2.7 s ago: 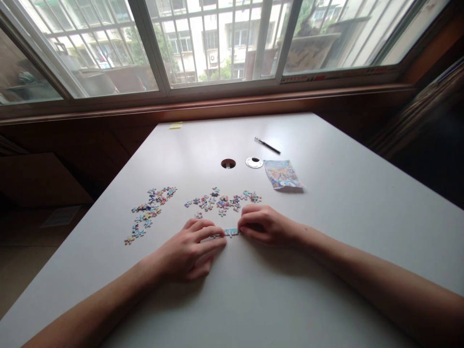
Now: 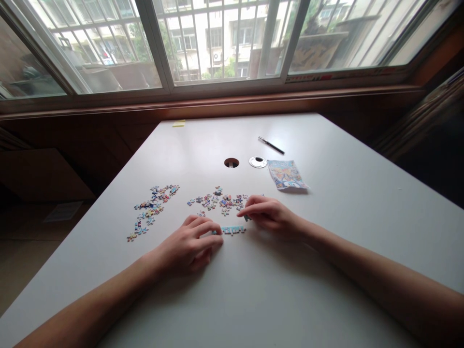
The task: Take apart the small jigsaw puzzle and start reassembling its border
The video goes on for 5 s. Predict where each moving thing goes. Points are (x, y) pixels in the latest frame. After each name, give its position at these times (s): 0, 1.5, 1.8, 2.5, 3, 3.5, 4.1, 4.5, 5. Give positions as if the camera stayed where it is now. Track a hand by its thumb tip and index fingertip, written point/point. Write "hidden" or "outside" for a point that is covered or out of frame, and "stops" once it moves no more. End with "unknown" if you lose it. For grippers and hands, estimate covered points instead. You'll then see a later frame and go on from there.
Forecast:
light blue jigsaw piece: (247, 217) (248, 229) (248, 229) (248, 230) (247, 229) hidden hidden hidden hidden
left hand: (207, 246)/(224, 245) (207, 246)/(224, 244) (207, 247)/(223, 244) (208, 247)/(223, 244) (208, 247)/(223, 245) (210, 250)/(230, 240) (213, 235)/(218, 235) (217, 233)/(222, 236) (217, 242)/(236, 236)
right hand: (250, 215)/(240, 218) (252, 232)/(249, 232) (252, 232)/(250, 233) (255, 232)/(252, 235) (255, 232)/(253, 237) (252, 239)/(238, 234) (251, 226)/(245, 226) (256, 246)/(238, 233) (258, 244)/(241, 234)

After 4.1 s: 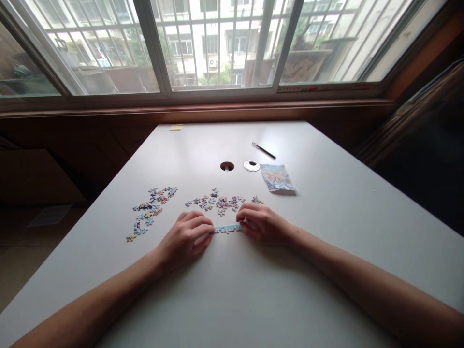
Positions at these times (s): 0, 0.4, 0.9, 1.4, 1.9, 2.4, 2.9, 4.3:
left hand: (210, 234)/(215, 234) (214, 232)/(219, 235) (215, 239)/(232, 234) (215, 243)/(234, 232) (216, 241)/(231, 232) (215, 242)/(229, 235) (219, 240)/(227, 235) (213, 235)/(215, 233)
right hand: (245, 225)/(240, 225) (250, 243)/(234, 231) (252, 241)/(237, 232) (251, 240)/(237, 231) (251, 240)/(231, 231) (250, 242)/(231, 238) stops

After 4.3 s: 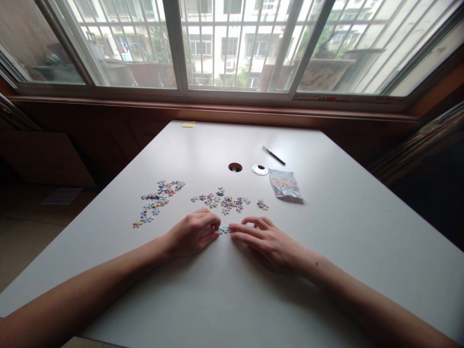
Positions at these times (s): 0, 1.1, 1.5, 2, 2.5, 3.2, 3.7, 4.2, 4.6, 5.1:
left hand: (216, 232)/(218, 230) (217, 233)/(229, 234) (218, 230)/(229, 233) (216, 230)/(227, 232) (216, 231)/(224, 230) (221, 232)/(227, 234) (220, 232)/(228, 234) (222, 235)/(230, 234) (222, 235)/(232, 233) (220, 236)/(234, 232)
right hand: (251, 244)/(232, 237) (251, 245)/(233, 236) (251, 244)/(233, 236) (250, 244)/(233, 237) (250, 245)/(231, 232) (253, 241)/(235, 227) (250, 225)/(245, 219) (247, 227)/(247, 226) (242, 232)/(241, 229) (251, 233)/(239, 229)

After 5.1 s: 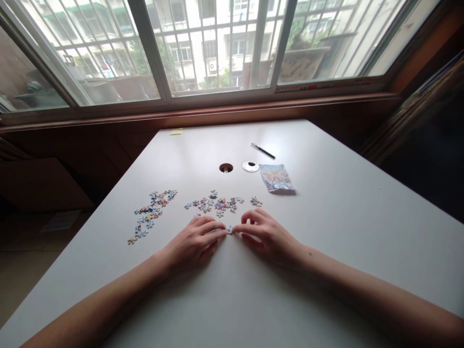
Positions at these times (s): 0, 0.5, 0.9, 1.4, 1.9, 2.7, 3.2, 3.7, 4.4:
light blue jigsaw edge piece: (232, 230) (235, 232) (240, 231) (235, 233) (235, 233) (245, 230) (237, 229) stops
right hand: (246, 233)/(234, 230) (244, 238)/(234, 235) (243, 234)/(243, 231) (239, 236)/(239, 232) (240, 237)/(237, 232) (251, 229)/(247, 226) (243, 227)/(243, 228) (242, 226)/(241, 230) (248, 230)/(246, 228)

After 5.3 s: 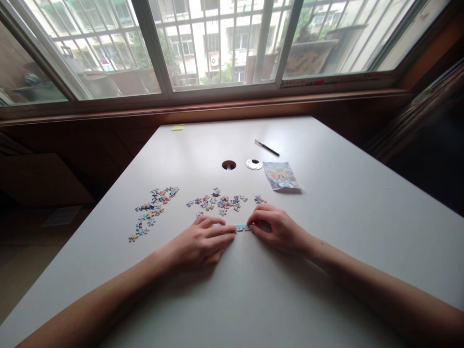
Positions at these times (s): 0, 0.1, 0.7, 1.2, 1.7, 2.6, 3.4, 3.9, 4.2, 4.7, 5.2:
left hand: (221, 248)/(238, 238) (221, 247)/(238, 238) (214, 235)/(222, 232) (217, 233)/(226, 234) (219, 235)/(231, 231) (221, 233)/(230, 235) (221, 236)/(230, 236) (219, 238)/(234, 232) (221, 242)/(237, 237) (225, 241)/(239, 237) (218, 239)/(236, 231)
right hand: (254, 225)/(250, 227) (254, 225)/(249, 227) (257, 225)/(253, 226) (256, 230)/(252, 229) (247, 231)/(239, 227) (246, 232)/(235, 234) (254, 229)/(247, 230) (254, 233)/(242, 229) (253, 238)/(238, 232) (252, 238)/(235, 229) (252, 237)/(236, 228)

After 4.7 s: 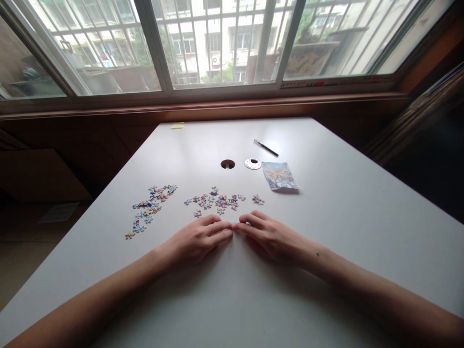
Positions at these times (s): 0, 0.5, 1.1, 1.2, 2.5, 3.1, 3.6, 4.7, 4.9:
multicolored jigsaw piece: (258, 200) (258, 200) (258, 200) (258, 200) (258, 200) (258, 198) (252, 205) (256, 209) (255, 210)
left hand: (222, 239)/(236, 236) (215, 237)/(234, 230) (196, 216)/(198, 213) (196, 216)/(195, 211) (195, 214)/(204, 212) (198, 218)/(208, 215) (196, 215)/(205, 212) (184, 210)/(188, 202) (188, 211)/(195, 211)
right hand: (249, 236)/(232, 228) (250, 236)/(234, 226) (258, 220)/(268, 221) (260, 216)/(273, 219) (264, 209)/(277, 215) (261, 213)/(256, 199) (260, 211)/(255, 208) (264, 209)/(262, 210) (262, 211)/(260, 214)

